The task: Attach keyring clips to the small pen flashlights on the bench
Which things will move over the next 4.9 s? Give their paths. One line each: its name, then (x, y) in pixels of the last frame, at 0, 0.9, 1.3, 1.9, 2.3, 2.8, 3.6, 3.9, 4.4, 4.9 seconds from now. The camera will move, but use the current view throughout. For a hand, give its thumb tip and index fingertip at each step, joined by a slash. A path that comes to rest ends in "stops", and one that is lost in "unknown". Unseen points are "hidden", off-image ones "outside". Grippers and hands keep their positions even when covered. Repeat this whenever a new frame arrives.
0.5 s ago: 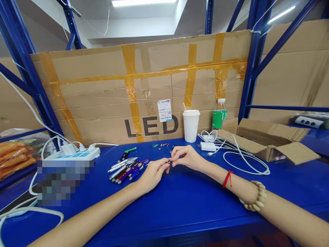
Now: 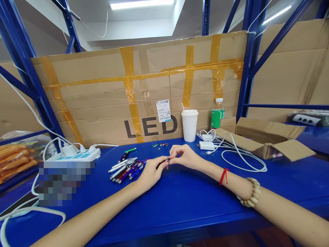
small metal keyring clip: (169, 161) (165, 155) (165, 156) (165, 155) (166, 157) (168, 160) (169, 165) (168, 162) (167, 159) (165, 157)
left hand: (168, 160)/(171, 166) (165, 156)/(168, 162) (166, 156)/(168, 161) (165, 156)/(169, 160) (165, 156)/(168, 163) (169, 162)/(171, 164) (168, 166)/(175, 166) (167, 163)/(172, 163) (168, 160)/(172, 162) (168, 159)/(171, 156)
right hand: (168, 163)/(173, 161) (167, 157)/(163, 154) (166, 158)/(163, 155) (167, 157)/(165, 154) (168, 159)/(166, 157) (170, 163)/(169, 160) (169, 170)/(175, 166) (168, 168)/(173, 164) (166, 160)/(172, 159) (165, 158)/(169, 155)

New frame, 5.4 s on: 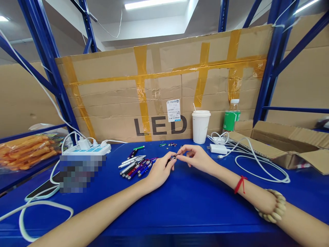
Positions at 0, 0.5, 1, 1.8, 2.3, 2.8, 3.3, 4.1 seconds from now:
right hand: (176, 157)/(177, 156) (177, 155)/(175, 153) (177, 158)/(175, 155) (177, 156)/(176, 154) (176, 156)/(175, 155) (177, 156)/(175, 153) (178, 159)/(177, 156) (179, 165)/(181, 164)

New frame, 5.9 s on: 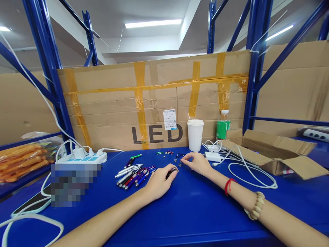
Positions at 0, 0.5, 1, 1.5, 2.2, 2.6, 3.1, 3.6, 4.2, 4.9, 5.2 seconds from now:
black pen flashlight: (170, 172) (172, 174) (165, 167) (158, 161) (162, 164) (161, 162) (165, 166) stops
small metal keyring clip: (181, 160) hidden hidden hidden (168, 158) (167, 158) (170, 164) (172, 167) (171, 164) stops
left hand: (176, 170)/(179, 173) (177, 173)/(180, 176) (171, 164)/(175, 167) (163, 157)/(166, 159) (168, 161)/(172, 159) (166, 160)/(169, 155) (169, 165)/(175, 164) (170, 168)/(172, 170) (170, 165)/(170, 168) (171, 167)/(177, 162) (169, 165)/(175, 167)
right hand: (182, 160)/(182, 162) (173, 163)/(171, 158) (174, 158)/(173, 158) (185, 141)/(185, 141) (169, 157)/(167, 156) (168, 159)/(168, 160) (170, 166)/(173, 166) (172, 170)/(177, 168) (171, 165)/(176, 166) (171, 169)/(176, 168) (167, 168)/(174, 168)

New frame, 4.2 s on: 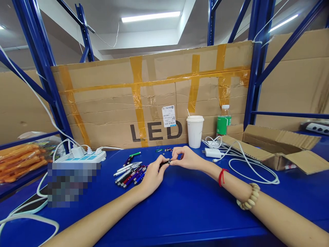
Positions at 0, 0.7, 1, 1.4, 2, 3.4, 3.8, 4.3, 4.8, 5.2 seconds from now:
left hand: (168, 162)/(169, 165) (170, 164)/(175, 159) (168, 163)/(174, 165) (165, 160)/(169, 164) (168, 165)/(172, 170) (167, 163)/(173, 163) (167, 160)/(172, 161) (170, 165)/(174, 168) (169, 166)/(167, 169) (168, 166)/(167, 168)
right hand: (169, 163)/(175, 163) (169, 166)/(175, 166) (166, 165)/(173, 166) (167, 160)/(167, 158) (169, 166)/(175, 167) (165, 160)/(173, 163) (167, 162)/(167, 160) (170, 168)/(174, 167) stops

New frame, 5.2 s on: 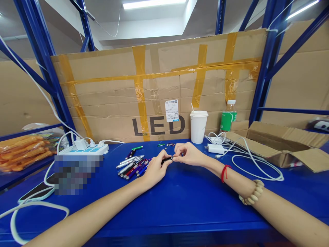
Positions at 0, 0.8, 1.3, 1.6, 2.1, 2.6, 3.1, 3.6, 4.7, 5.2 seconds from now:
black pen flashlight: (166, 160) (166, 159) (172, 165) (175, 169) (169, 162) (166, 155) (167, 158) (166, 158) stops
small metal keyring clip: (172, 158) (173, 157) (178, 164) (180, 170) (173, 160) (169, 153) (170, 154) (171, 156) hidden hidden
left hand: (171, 159)/(169, 162) (173, 158)/(171, 159) (176, 166)/(180, 166) (177, 170)/(182, 171) (173, 160)/(179, 161) (170, 154)/(173, 158) (171, 156)/(175, 159) (172, 158)/(175, 158) (170, 154)/(173, 157) (171, 155)/(173, 157)
right hand: (172, 160)/(178, 161) (174, 159)/(177, 158) (178, 167)/(179, 157) (179, 175)/(178, 159) (173, 163)/(174, 153) (171, 154)/(169, 152) (170, 155)/(171, 154) (170, 155)/(173, 152) (166, 150)/(173, 153) (166, 151)/(174, 154)

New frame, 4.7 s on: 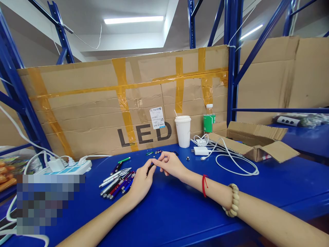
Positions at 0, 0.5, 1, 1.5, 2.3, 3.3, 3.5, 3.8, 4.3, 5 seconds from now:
small metal keyring clip: hidden hidden hidden hidden (153, 160) (156, 164) (157, 164) (157, 166) (157, 167) (154, 164)
left hand: (155, 164)/(159, 166) (156, 165)/(159, 167) (157, 165)/(158, 169) (157, 165)/(158, 170) (152, 161)/(156, 159) (156, 165)/(160, 163) (156, 166)/(159, 166) (157, 168)/(161, 171) (158, 168)/(159, 175) (156, 165)/(158, 170)
right hand: (151, 160)/(159, 162) (151, 161)/(160, 163) (150, 163)/(160, 163) (152, 160)/(159, 164) (154, 161)/(152, 158) (156, 166)/(157, 165) (156, 166)/(157, 165) (158, 168)/(159, 167) (156, 168)/(161, 168) (152, 163)/(158, 165)

